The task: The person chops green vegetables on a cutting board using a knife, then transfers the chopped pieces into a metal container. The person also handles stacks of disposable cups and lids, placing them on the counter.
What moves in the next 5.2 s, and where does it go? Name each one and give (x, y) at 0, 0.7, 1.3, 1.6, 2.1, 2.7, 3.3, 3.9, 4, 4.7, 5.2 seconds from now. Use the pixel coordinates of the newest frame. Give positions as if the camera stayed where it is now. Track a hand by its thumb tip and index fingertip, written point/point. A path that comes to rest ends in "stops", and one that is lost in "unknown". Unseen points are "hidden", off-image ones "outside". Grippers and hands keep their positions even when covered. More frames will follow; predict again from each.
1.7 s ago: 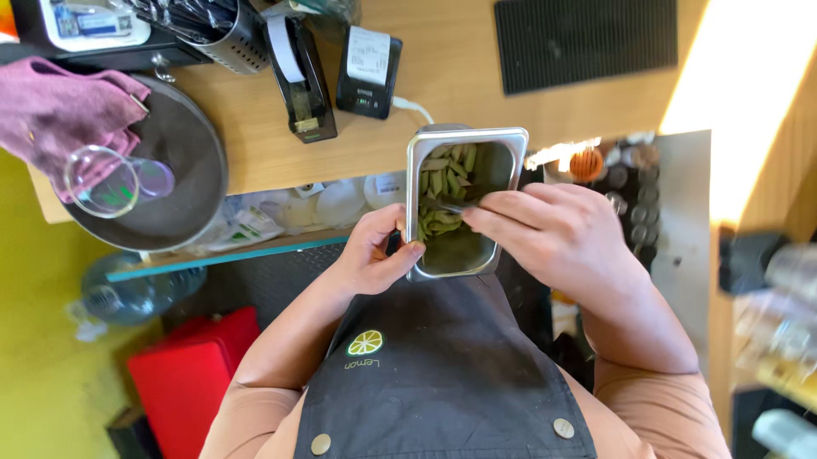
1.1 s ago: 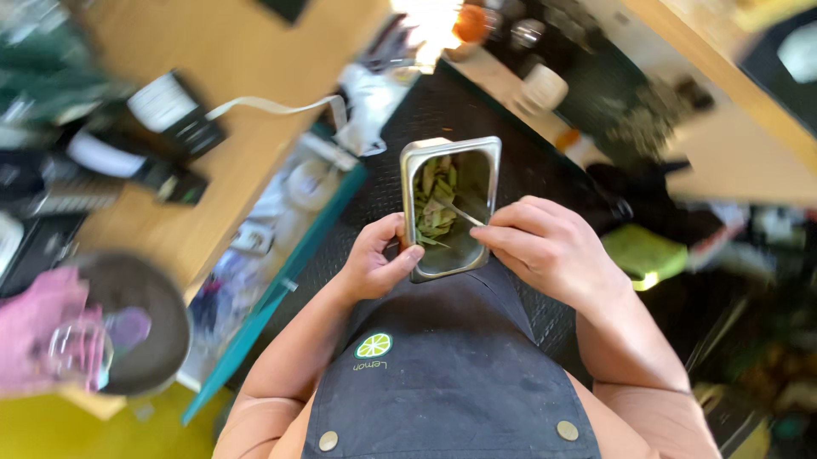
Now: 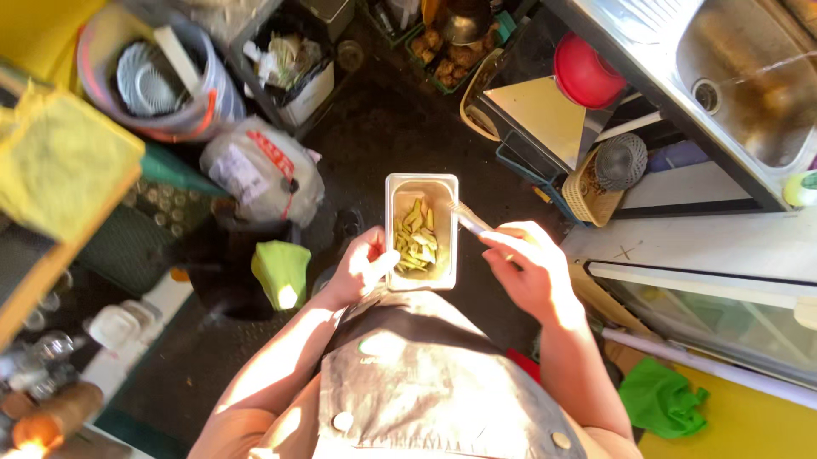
rectangular steel container: (421, 231) (417, 17) outside outside outside outside outside outside outside outside outside
small metal tongs: (474, 223) outside outside outside outside stops
left hand: (397, 256)/(390, 256) (401, 39)/(398, 42) outside outside outside outside outside stops
right hand: (487, 254)/(485, 234) (572, 1)/outside outside outside outside outside outside outside outside outside outside

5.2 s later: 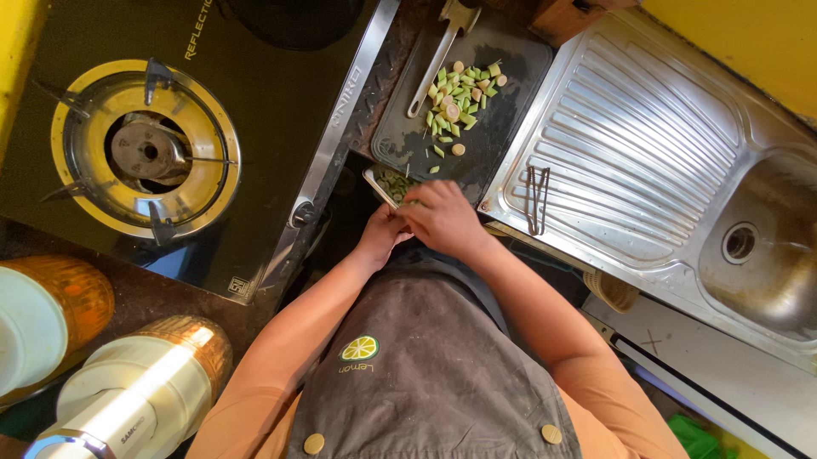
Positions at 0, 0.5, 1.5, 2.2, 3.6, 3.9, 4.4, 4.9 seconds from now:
rectangular steel container: (393, 191) (411, 199) (410, 199) (398, 194) (398, 198) (388, 191) (408, 199) (411, 200)
chopped green vegetable pieces: (461, 99) (449, 109) (432, 135) (432, 109) (403, 181) (393, 188) (412, 193) (411, 194)
right hand: (412, 220)/(404, 208) (444, 121)/(446, 88) (427, 174)/(425, 154) (414, 226)/(406, 215) (394, 172)/(393, 163) (393, 213)/(395, 206) (454, 183)/(451, 143) (433, 194)/(417, 156)

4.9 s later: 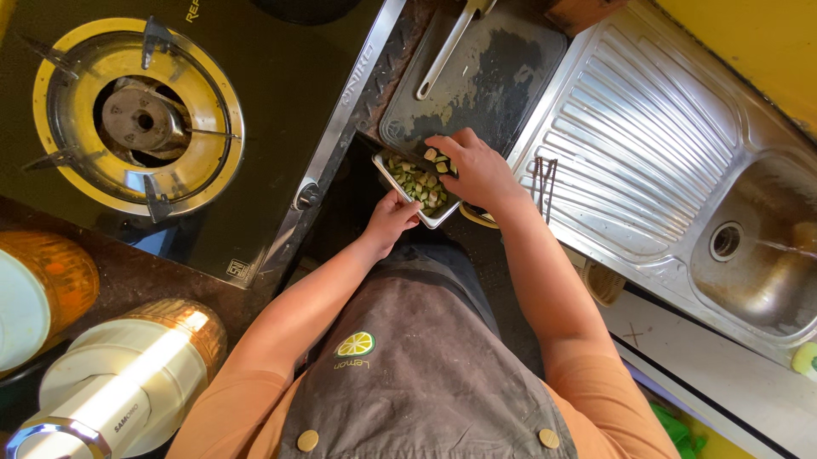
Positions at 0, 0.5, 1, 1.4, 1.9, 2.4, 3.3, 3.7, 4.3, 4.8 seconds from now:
rectangular steel container: (416, 187) (408, 188) (398, 212) (401, 215) (409, 241) (379, 352) outside outside outside outside
small metal tongs: (543, 187) (543, 187) (543, 187) (543, 187) (543, 187) (529, 189) (398, 456) outside outside outside
chopped green vegetable pieces: (424, 180) (411, 187) (400, 215) (402, 215) (411, 243) (384, 348) outside outside outside outside
left hand: (418, 204)/(414, 204) (414, 207)/(413, 203) (384, 233)/(391, 221) (391, 243)/(397, 224) (417, 267)/(413, 259) (397, 361)/(389, 352) outside outside outside outside
right hand: (445, 181)/(431, 141) (417, 205)/(415, 173) (452, 211)/(454, 191) (430, 220)/(429, 192) (490, 231)/(473, 214) (559, 208)/(529, 200) (417, 445)/(407, 451) outside outside outside

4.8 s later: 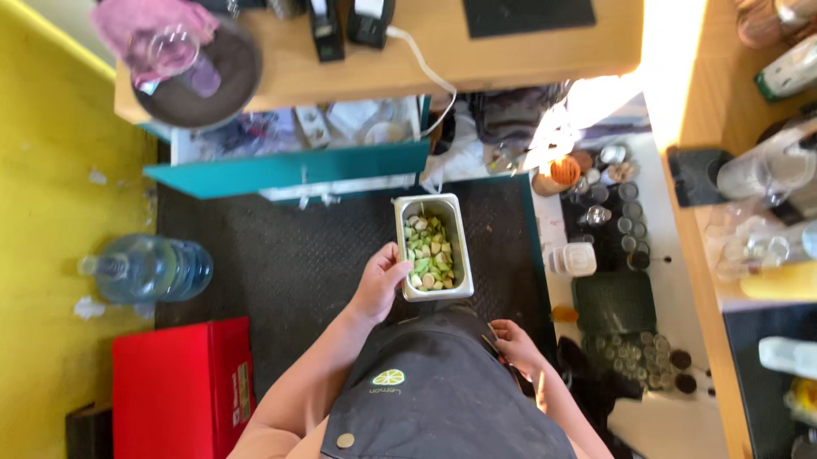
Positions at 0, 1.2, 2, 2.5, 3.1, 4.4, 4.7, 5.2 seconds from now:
rectangular steel container: (431, 247) outside outside stops
small metal tongs: (493, 338) hidden hidden outside outside hidden hidden (351, 194)
chopped green vegetable pieces: (429, 252) outside outside outside outside outside outside hidden
left hand: (409, 265)/(404, 267) (440, 42)/(441, 38) (450, 12)/(450, 13) (441, 17)/(441, 18) (443, 31)/(446, 31) (382, 128)/(383, 121) (332, 255)/(332, 242) (375, 333)/(376, 329)
right hand: (492, 342)/(489, 327) outside outside outside outside (435, 25)/(428, 16) (374, 196)/(357, 188) (363, 184)/(349, 175)

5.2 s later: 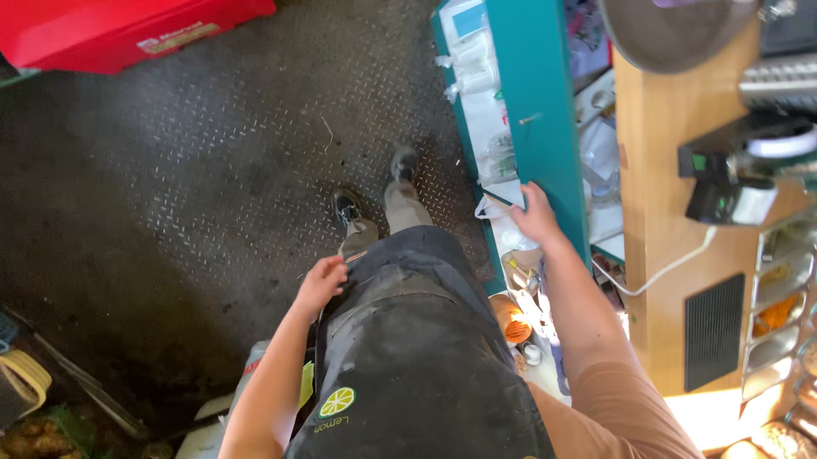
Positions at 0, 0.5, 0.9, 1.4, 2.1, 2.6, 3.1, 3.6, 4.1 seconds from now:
plastic-wrapped stack of white paper cups: (475, 64) (475, 64) (475, 64) (475, 64) (485, 35) (465, 26) (433, 20) (371, 10) (321, 6)
left hand: (344, 266)/(345, 258) (351, 156)/(347, 150) (358, 74)/(358, 68) (368, 70)/(369, 63) (363, 72)/(364, 66) (418, 78)/(427, 47) (396, 52)/(393, 47) (308, 46)/(313, 40) (267, 49)/(281, 46)
right hand: (508, 204)/(518, 182) (421, 168)/(420, 154) (440, 74)/(445, 69) (454, 50)/(454, 58) (441, 58)/(441, 57) (429, 65)/(422, 70) (428, 65)/(427, 50) (397, 88)/(398, 68) (391, 88)/(390, 70)

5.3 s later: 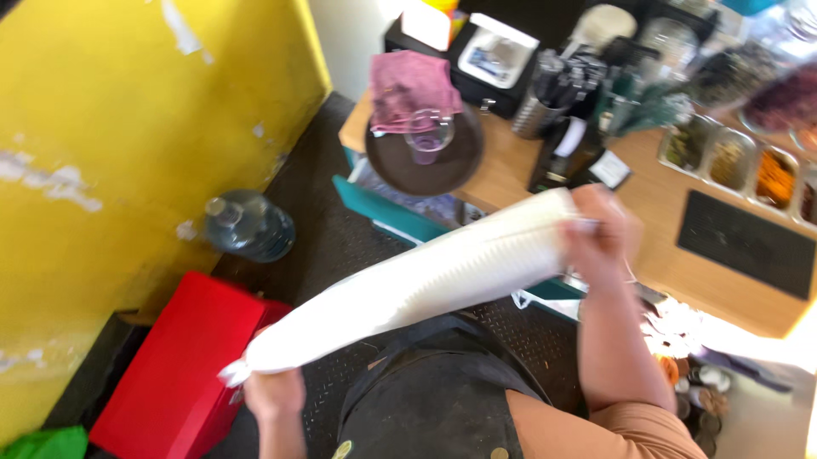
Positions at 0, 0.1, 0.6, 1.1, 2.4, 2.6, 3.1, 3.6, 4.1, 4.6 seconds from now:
plastic-wrapped stack of white paper cups: (428, 280) (506, 264) (777, 195) outside outside outside outside outside outside (612, 48)
left hand: (256, 348)/(269, 332) (314, 314)/(322, 300) (485, 204)/(476, 183) (633, 101)/(648, 53) (711, 55)/outside (723, 36)/outside outside outside outside outside
right hand: (562, 215)/(573, 213) (682, 241)/(701, 223) outside (800, 68)/outside outside outside outside outside outside (656, 39)/(617, 25)

